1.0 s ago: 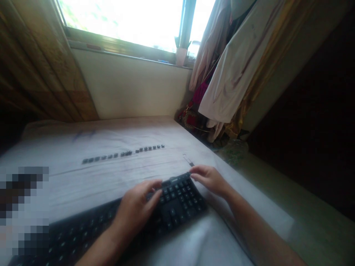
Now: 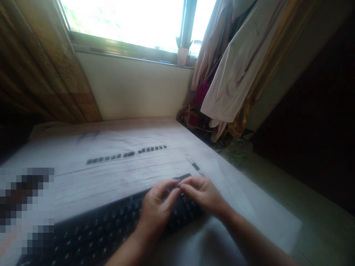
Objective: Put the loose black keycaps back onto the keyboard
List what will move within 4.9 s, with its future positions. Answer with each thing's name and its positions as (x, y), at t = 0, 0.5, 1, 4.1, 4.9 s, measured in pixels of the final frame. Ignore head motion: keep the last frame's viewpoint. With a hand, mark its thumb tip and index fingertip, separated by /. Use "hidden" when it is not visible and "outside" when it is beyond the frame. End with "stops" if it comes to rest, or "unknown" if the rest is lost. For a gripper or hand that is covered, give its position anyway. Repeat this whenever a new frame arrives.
black keycap: (179, 185) (179, 187) (193, 180) hidden hidden
left hand: (178, 189)/(178, 185) (183, 191)/(180, 181) (154, 200)/(159, 188) unknown
right hand: (180, 185)/(178, 189) (185, 195)/(179, 191) (195, 182)/(191, 180) (174, 176)/(168, 182) (148, 166)/(141, 170)

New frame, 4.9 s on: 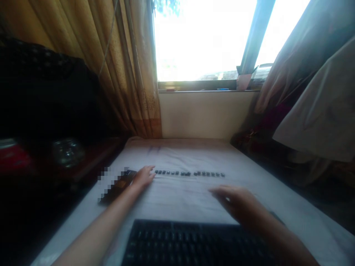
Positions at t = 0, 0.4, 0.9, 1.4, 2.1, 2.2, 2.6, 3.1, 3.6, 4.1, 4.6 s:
black keycap: (156, 172) (151, 186) (139, 215) (136, 223) stops
right hand: (216, 193)/(207, 195) (213, 193)/(206, 195) (198, 208)/(191, 211) (160, 233)/(152, 236) (153, 235)/(138, 225) (152, 234)/(139, 224) (152, 235)/(139, 224) (153, 230)/(143, 222) (156, 227)/(149, 228) (156, 227)/(149, 229) (156, 228)/(147, 226)

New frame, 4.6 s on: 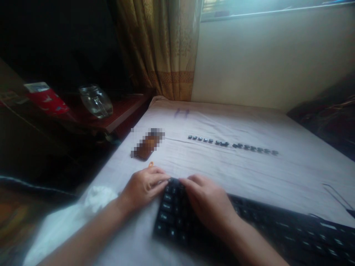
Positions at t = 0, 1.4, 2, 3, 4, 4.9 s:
left hand: (167, 182)/(173, 180) (167, 183)/(171, 180) (166, 182)/(171, 179) (166, 181)/(172, 180) (163, 187)/(174, 181) (156, 189)/(164, 187)
right hand: (189, 188)/(178, 184) (183, 191)/(171, 183) (184, 191)/(170, 183) (176, 183)/(173, 181) stops

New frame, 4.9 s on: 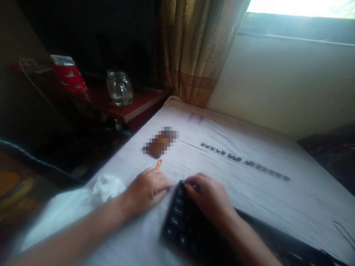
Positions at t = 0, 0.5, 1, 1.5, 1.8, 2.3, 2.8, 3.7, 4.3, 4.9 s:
black keycap: (183, 183) (181, 184) (183, 187) (185, 193) (184, 194) (185, 192) (187, 192) (187, 193) (181, 185) (180, 178)
left hand: (166, 189)/(176, 189) (166, 190)/(182, 183) (179, 192)/(183, 184) (183, 194)/(177, 185) (184, 199)/(180, 192) (187, 191)/(182, 191) (192, 193)/(187, 193) (189, 192)/(182, 191) (187, 188)/(180, 184) (179, 181)/(178, 176)
right hand: (188, 185)/(184, 184) (186, 186)/(183, 187) (187, 192)/(184, 190) (189, 196)/(181, 189) (187, 198)/(184, 193) (198, 199)/(191, 195) (203, 199)/(194, 196) (201, 201)/(192, 200) (202, 201)/(193, 198) (235, 223)/(222, 222)

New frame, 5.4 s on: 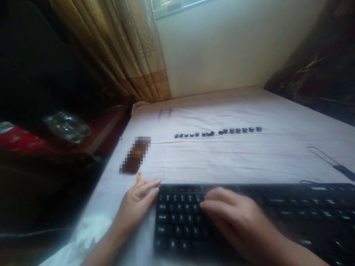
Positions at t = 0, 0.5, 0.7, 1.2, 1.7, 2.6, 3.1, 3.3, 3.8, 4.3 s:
left hand: (157, 189)/(162, 182) (158, 190)/(163, 184) (158, 190)/(164, 184) (161, 189)/(167, 185) (160, 189)/(166, 185) (157, 190)/(167, 184) (161, 188)/(166, 187) (163, 187)/(164, 186) (166, 188)/(163, 185) (162, 187)/(162, 185)

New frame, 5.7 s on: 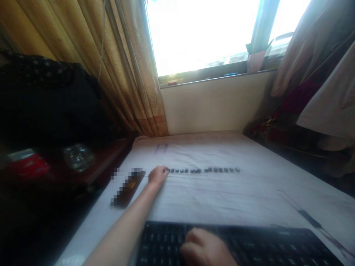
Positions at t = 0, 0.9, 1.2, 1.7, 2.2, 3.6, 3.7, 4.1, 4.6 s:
black keycap: (168, 171) (157, 232) (157, 229) (154, 226) stops
left hand: (169, 171)/(167, 168) (155, 237)/(163, 234) (158, 233)/(164, 230) (151, 243)/(160, 235) (155, 245)/(161, 229) (150, 242)/(158, 228) stops
right hand: (189, 247)/(190, 259) (171, 241)/(164, 236) (169, 236)/(164, 234) (169, 230)/(165, 229) (169, 230)/(165, 231) (168, 230)/(165, 232) (169, 230)/(165, 232) (166, 225)/(164, 231) (165, 224)/(164, 230)

